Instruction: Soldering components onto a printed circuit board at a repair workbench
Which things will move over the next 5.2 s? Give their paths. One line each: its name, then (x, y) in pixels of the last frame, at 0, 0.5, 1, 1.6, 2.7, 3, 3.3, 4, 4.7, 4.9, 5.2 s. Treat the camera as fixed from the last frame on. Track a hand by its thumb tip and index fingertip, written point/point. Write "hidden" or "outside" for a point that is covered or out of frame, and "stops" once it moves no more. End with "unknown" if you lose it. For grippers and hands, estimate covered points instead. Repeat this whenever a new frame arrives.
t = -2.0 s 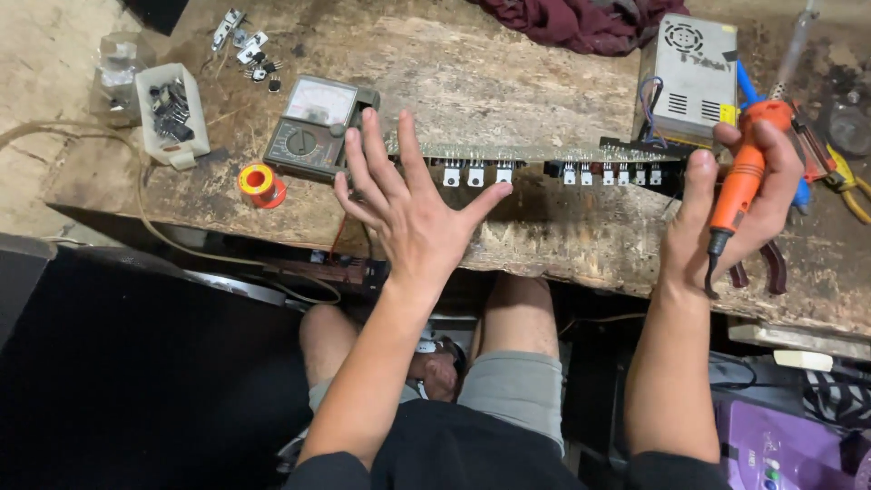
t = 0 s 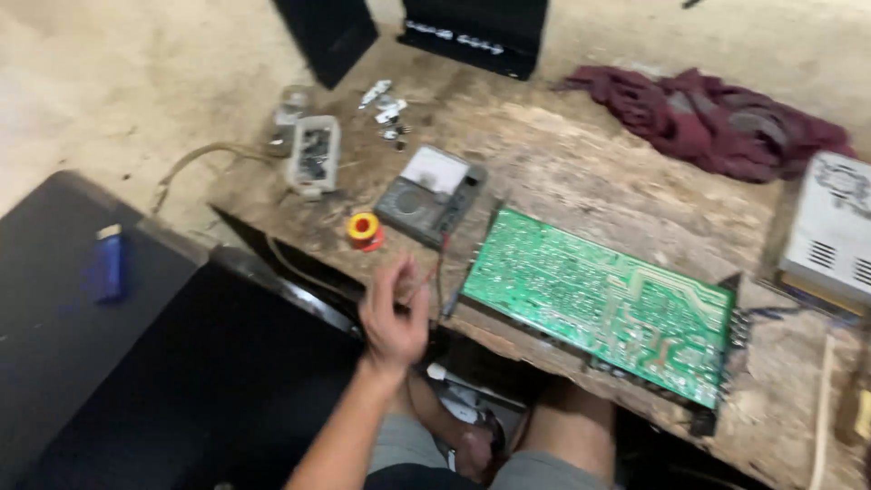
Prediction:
black three-legged power transistor: hidden hidden (459, 259) (543, 408) (568, 442) (567, 441) (566, 433) (574, 435) (540, 400) (554, 417) (582, 467)
left hand: (427, 287)/(409, 258) (373, 143)/(374, 134) (455, 266)/(480, 264) (524, 418)/(553, 389) (577, 448)/(569, 431) (574, 443)/(565, 432) (572, 438)/(561, 427) (579, 437)/(569, 429) (533, 405)/(539, 405) (545, 422)/(552, 424) (575, 473)/(577, 470)

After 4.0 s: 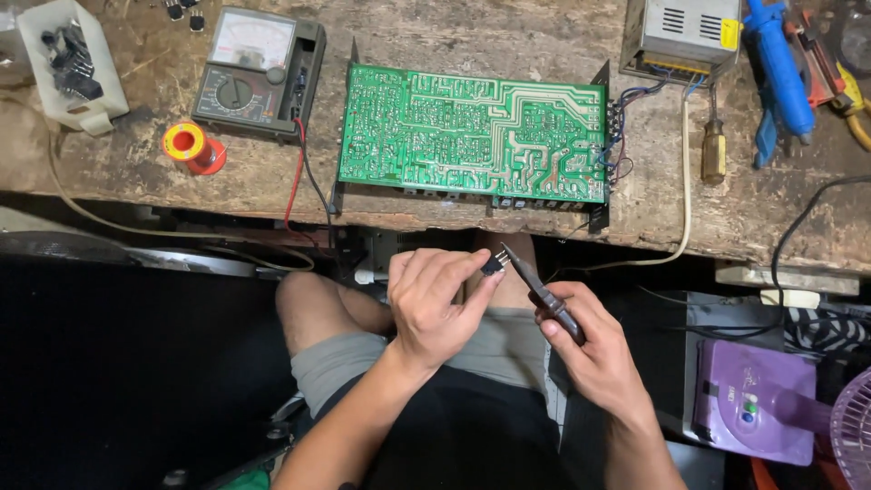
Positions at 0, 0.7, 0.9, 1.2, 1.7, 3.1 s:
green printed circuit board with black brackets: (474, 136) (474, 136) (474, 136) (474, 136) (474, 136) (525, 13)
black three-legged power transistor: (491, 264) (460, 252) (478, 263) (511, 295) (491, 286) outside
needle-nose pliers with maroon handles: (547, 299) (745, 185) (742, 133) (742, 133) (742, 133) hidden
left hand: (497, 265)/(486, 260) (455, 259)/(461, 257) (471, 271)/(477, 270) (507, 303)/(509, 301) (495, 295)/(492, 273) (514, 12)/outside
right hand: (545, 321)/(538, 318) (718, 196)/(747, 189) (678, 222)/(683, 214) (519, 293)/(507, 281) (501, 273)/(498, 279) outside

